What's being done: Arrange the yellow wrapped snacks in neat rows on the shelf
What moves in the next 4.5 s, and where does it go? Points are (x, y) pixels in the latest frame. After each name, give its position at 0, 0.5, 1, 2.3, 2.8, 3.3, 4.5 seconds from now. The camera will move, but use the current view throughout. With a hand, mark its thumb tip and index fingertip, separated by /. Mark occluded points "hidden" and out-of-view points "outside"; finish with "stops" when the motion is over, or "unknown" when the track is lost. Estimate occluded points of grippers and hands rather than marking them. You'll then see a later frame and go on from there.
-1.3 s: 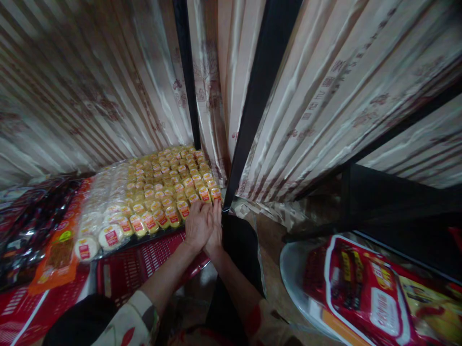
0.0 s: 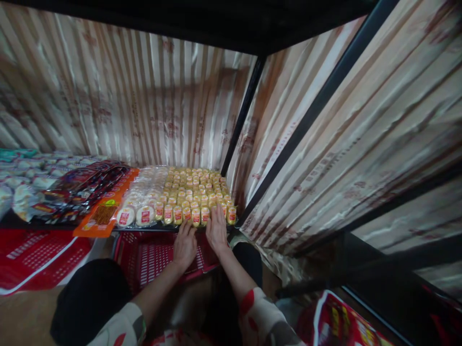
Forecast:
yellow wrapped snack: hidden hidden hidden hidden hidden (195, 249) (213, 231)
left hand: (191, 235)/(197, 229) (185, 233)/(187, 217) (175, 249)/(178, 243) (176, 267)/(180, 269) (185, 261)/(191, 258) unknown
right hand: (211, 220)/(212, 206) (201, 225)/(201, 210) (195, 243)/(195, 230) unknown

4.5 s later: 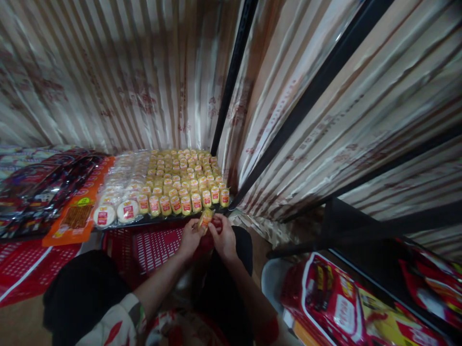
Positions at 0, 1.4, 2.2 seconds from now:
yellow wrapped snack: (206, 219) (216, 201) (216, 200)
left hand: (206, 226)/(204, 223) (214, 213)/(213, 204) (213, 214)/(212, 204)
right hand: (212, 223)/(214, 216) (219, 216)/(221, 205) (216, 217)/(218, 205)

